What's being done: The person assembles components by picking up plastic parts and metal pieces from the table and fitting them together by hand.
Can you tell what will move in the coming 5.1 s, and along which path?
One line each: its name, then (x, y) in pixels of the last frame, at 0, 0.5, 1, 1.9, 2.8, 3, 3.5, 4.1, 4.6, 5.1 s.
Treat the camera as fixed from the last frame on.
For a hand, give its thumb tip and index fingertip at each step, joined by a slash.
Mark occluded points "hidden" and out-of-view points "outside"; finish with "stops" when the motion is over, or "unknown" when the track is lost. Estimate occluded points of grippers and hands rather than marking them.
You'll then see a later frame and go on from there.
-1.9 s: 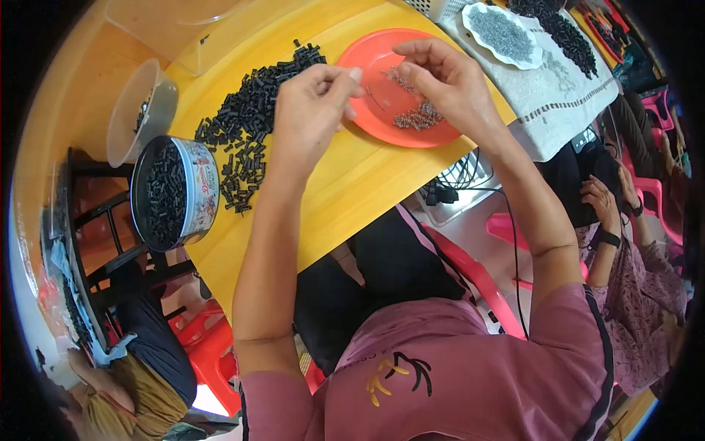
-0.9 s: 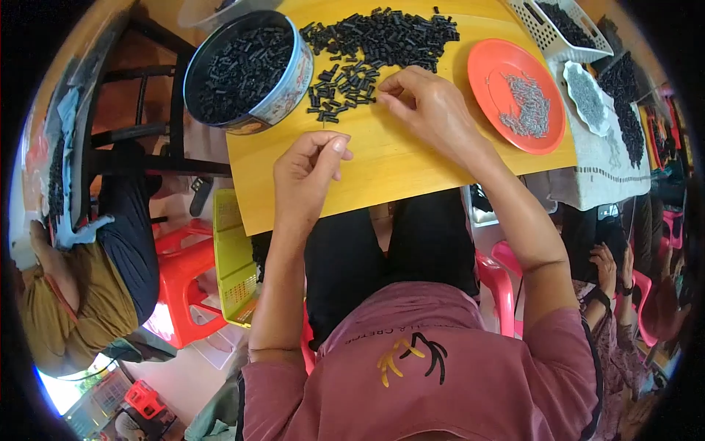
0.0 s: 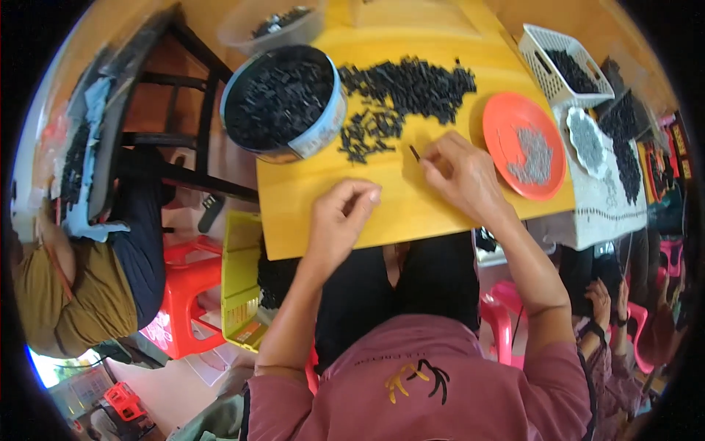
black plastic sleeve: hidden hidden hidden (329, 146) (425, 172) (432, 174) (435, 186) (386, 199) (383, 184) (405, 191)
small black plastic plug: hidden hidden hidden hidden hidden hidden hidden (391, 148) (411, 166) (413, 192)
left hand: (373, 194)/(376, 192) (381, 199)/(382, 195) (296, 112)/(293, 109) (323, 140)/(330, 128) (412, 174)/(423, 160) (414, 176)/(427, 163) (421, 192)/(426, 177) (377, 206)/(380, 191) (374, 192)/(379, 176) (396, 200)/(399, 184)
right hand: (431, 163)/(434, 155) outside (434, 150)/(433, 145) (513, 142)/(515, 135) (481, 168)/(475, 153) (469, 183)/(462, 165) (453, 195)/(449, 180) (405, 154)/(405, 143) (417, 173)/(416, 164) (421, 195)/(417, 185)

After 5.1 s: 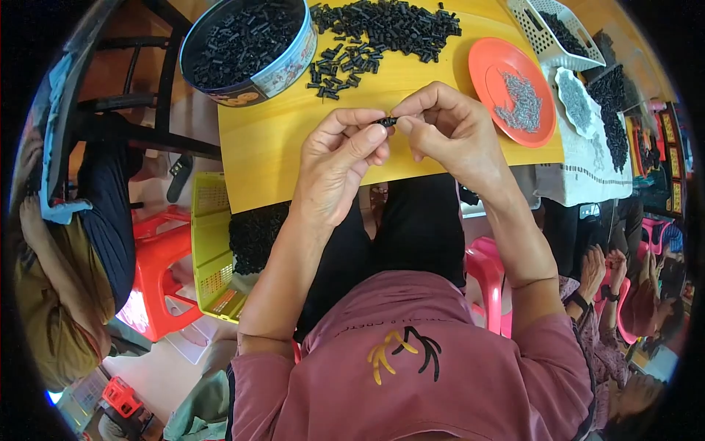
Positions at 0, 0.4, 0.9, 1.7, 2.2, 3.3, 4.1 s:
black plastic sleeve: (383, 122) (391, 121) (405, 115) (363, 166) hidden hidden hidden
small black plastic plug: (393, 120) (397, 117) (420, 115) hidden hidden hidden hidden
left hand: (374, 131)/(376, 115) (390, 130)/(386, 115) (401, 125)/(399, 106) (354, 174)/(352, 158) (218, 228)/(207, 206) (263, 17)/(274, 19) (382, 116)/(389, 103)
right hand: (403, 125)/(398, 115) (406, 119)/(403, 116) (431, 103)/(404, 117) (380, 152)/(376, 168) (423, 111)/(422, 109) (427, 119)/(425, 118) (521, 105)/(520, 102)

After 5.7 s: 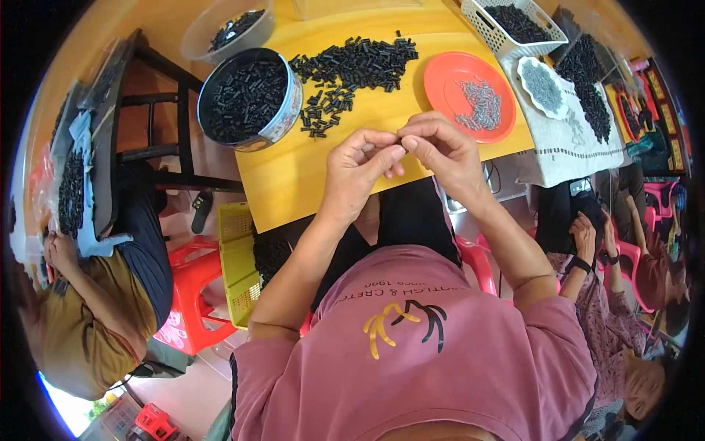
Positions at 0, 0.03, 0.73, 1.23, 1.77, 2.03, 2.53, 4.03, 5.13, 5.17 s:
black plastic sleeve: (399, 141) (398, 142) (349, 146) (351, 150) (352, 150) (350, 147) (360, 140) (368, 132) (377, 120) (377, 119)
small black plastic plug: hidden hidden hidden hidden (369, 106) (369, 111) (370, 124) (370, 128) hidden hidden
left hand: (397, 149)/(395, 140) (395, 151)/(393, 142) (350, 153)/(348, 146) (352, 157)/(350, 149) (352, 157)/(351, 149) (351, 155)/(351, 146) (362, 146)/(360, 138) (367, 140)/(366, 131) (371, 128)/(370, 118) (372, 127)/(370, 118)
right hand: (410, 144)/(403, 137) (409, 146)/(401, 138) (354, 109)/(355, 94) (366, 110)/(369, 105) (374, 109)/(369, 94) (388, 115)/(386, 106) (377, 120)/(373, 115) (375, 127)/(375, 125) (376, 98)/(390, 134) (377, 96)/(391, 133)

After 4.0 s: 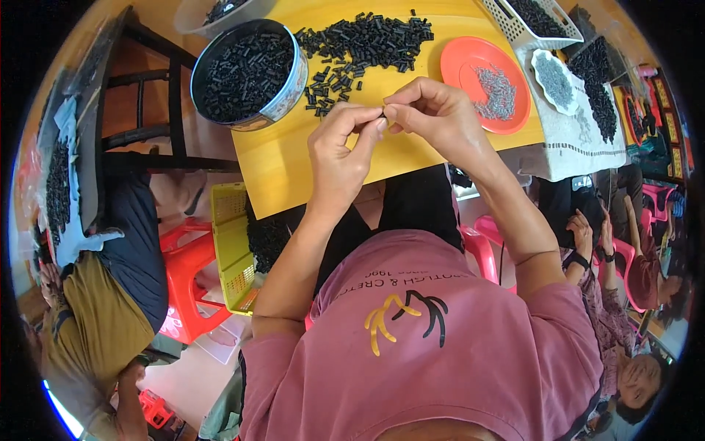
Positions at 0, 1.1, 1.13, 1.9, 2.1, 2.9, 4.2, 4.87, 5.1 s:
black plastic sleeve: (382, 115) (394, 102) (394, 101) (416, 124) (402, 147) (267, 190) hidden hidden hidden
small black plastic plug: (386, 110) hidden hidden (428, 121) hidden hidden hidden hidden hidden
left hand: (381, 123)/(381, 113) (388, 110)/(388, 100) (388, 110)/(388, 100) (412, 135)/(414, 116) (398, 154)/(401, 138) (271, 200)/(265, 189) (248, 96)/(246, 87) (281, 108)/(283, 95) (328, 140)/(331, 127)
right hand: (392, 110)/(392, 108) (395, 79)/(405, 118) (396, 76)/(406, 117) (438, 107)/(407, 122) (418, 133)/(401, 145) (393, 138)/(381, 145) (492, 105)/(491, 98) (487, 89)/(488, 82) (482, 96)/(483, 91)

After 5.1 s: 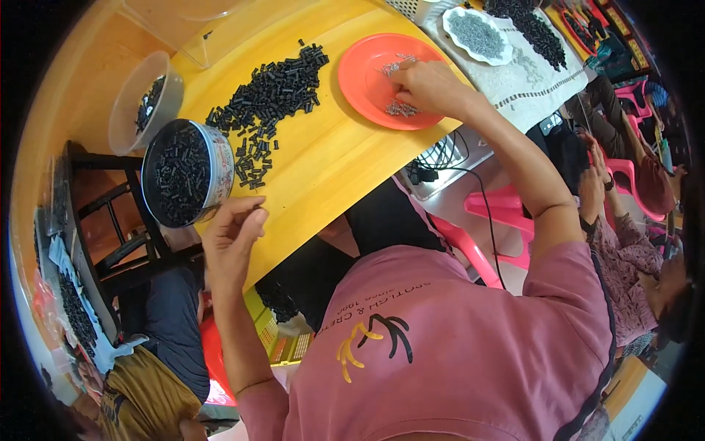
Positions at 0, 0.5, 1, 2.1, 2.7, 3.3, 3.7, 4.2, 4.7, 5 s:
black plastic sleeve: hidden (295, 208) (304, 186) hidden (279, 196) (295, 187) (301, 186) (310, 189) (305, 184) (303, 188)
small black plastic plug: (275, 144) (275, 144) (275, 144) (275, 144) (284, 163) (295, 184) (313, 183) (307, 194) (307, 187) (307, 183)
left hand: (262, 214)/(260, 201) (298, 214)/(298, 203) (311, 194)/(301, 185) (298, 193)/(293, 191) (284, 199)/(280, 196) (299, 196)/(293, 189) (307, 193)/(300, 188) (315, 196)/(308, 192) (309, 189)/(305, 185) (307, 195)/(300, 188)
right hand: (401, 91)/(401, 85) (404, 88)/(404, 82) (352, 103)/(344, 96) (312, 198)/(291, 184) (304, 146)/(303, 138) (303, 184)/(293, 175) (311, 173)/(301, 166) (307, 184)/(296, 175) (301, 178)/(291, 169) (309, 154)/(311, 175)

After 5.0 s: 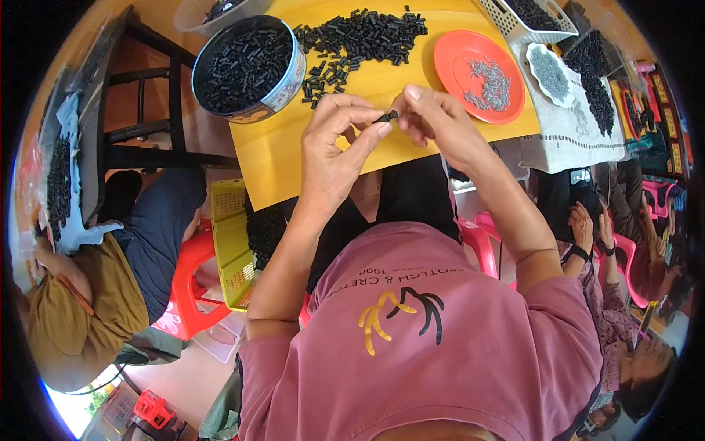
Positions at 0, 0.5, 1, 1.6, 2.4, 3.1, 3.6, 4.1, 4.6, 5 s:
black plastic sleeve: (383, 118) (410, 138) (409, 133) (413, 135) (396, 121) (395, 119) (397, 119) (399, 117) (405, 123) (407, 156)
small black plastic plug: (393, 115) (421, 129) (424, 127) (428, 131) (411, 119) (408, 115) (410, 112) (413, 110) hidden hidden
left hand: (385, 127)/(380, 117) (412, 149)/(410, 129) (407, 143)/(412, 117) (410, 143)/(405, 126) (395, 131)/(389, 115) (392, 129)/(388, 112) (399, 134)/(391, 116) (398, 129)/(392, 114) (404, 131)/(401, 112) (403, 163)/(400, 147)
right hand: (409, 89)/(392, 112) (423, 112)/(390, 128) (433, 111)/(389, 128) (442, 118)/(393, 131) (427, 101)/(397, 129) (413, 110)/(409, 117) (405, 119)/(417, 112) (413, 114)/(410, 113) (435, 108)/(390, 120) (427, 143)/(368, 139)

